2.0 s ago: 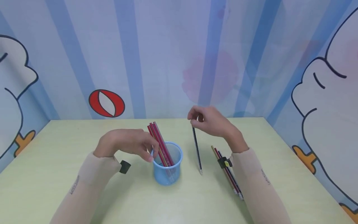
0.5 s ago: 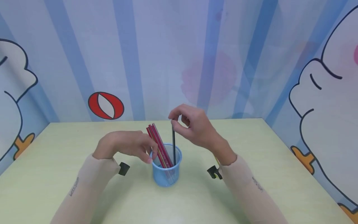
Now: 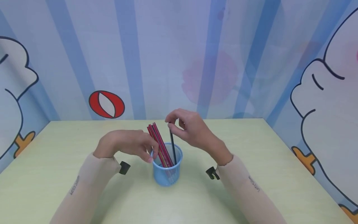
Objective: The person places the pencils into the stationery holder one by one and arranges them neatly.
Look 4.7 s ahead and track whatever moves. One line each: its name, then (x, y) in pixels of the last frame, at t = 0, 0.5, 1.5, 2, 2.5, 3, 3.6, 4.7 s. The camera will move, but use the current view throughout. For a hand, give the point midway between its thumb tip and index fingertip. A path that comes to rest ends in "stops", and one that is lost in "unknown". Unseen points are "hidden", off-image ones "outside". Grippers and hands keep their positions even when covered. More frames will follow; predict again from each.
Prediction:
right hand: (169, 123) (166, 126) (166, 127) (175, 126) (189, 130) (197, 134) (204, 144) (210, 148)

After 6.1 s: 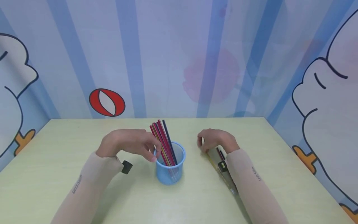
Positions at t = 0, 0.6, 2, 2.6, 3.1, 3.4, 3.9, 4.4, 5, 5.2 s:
yellow pencil: (218, 170) (212, 165) (197, 136) (194, 128) (193, 126) (193, 123) (179, 140) (173, 145) (171, 143) (169, 143)
right hand: (200, 145) (195, 136) (194, 112) (197, 105) (198, 101) (200, 99) (178, 114) (168, 124) (165, 127) (165, 128)

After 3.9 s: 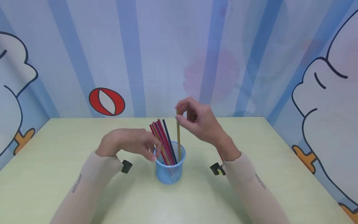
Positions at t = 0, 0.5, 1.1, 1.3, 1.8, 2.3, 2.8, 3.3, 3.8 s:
yellow pencil: (179, 139) (173, 145) (171, 142) (169, 142) (167, 142) stops
right hand: (177, 114) (167, 123) (165, 126) (164, 127) (162, 130) (173, 124) (189, 124) (200, 132) (208, 143)

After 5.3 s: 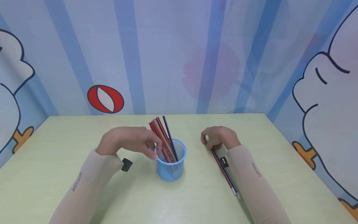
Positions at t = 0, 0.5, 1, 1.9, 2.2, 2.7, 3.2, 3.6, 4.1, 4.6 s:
red striped pencil: (223, 170) (223, 170) (220, 167) (209, 148) (204, 143) (198, 131) (194, 124) (191, 119) (183, 128) (178, 140)
right hand: (206, 144) (205, 143) (201, 141) (197, 122) (197, 118) (195, 110) (197, 102) (200, 97) (187, 105) (175, 116)

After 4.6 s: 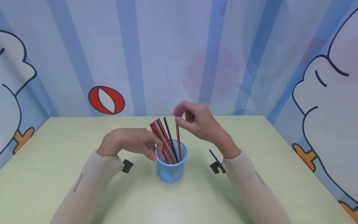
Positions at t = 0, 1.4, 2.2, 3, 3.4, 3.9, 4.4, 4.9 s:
red striped pencil: (178, 141) (169, 139) stops
dark blue striped pencil: (216, 159) (216, 159) (216, 159) (216, 159) (216, 159) (225, 173) (223, 177) (219, 169)
right hand: (176, 117) (169, 123) (185, 127) (206, 141) (207, 146) (205, 149) (203, 150) (201, 141)

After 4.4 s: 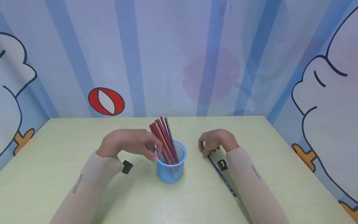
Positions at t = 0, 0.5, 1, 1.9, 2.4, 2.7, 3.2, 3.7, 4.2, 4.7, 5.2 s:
dark blue striped pencil: (223, 177) (219, 170) (213, 155) (200, 122) (196, 121) (187, 127) (177, 142) (173, 143) stops
right hand: (203, 151) (201, 142) (203, 127) (209, 103) (208, 97) (192, 104) (174, 120) (168, 123) stops

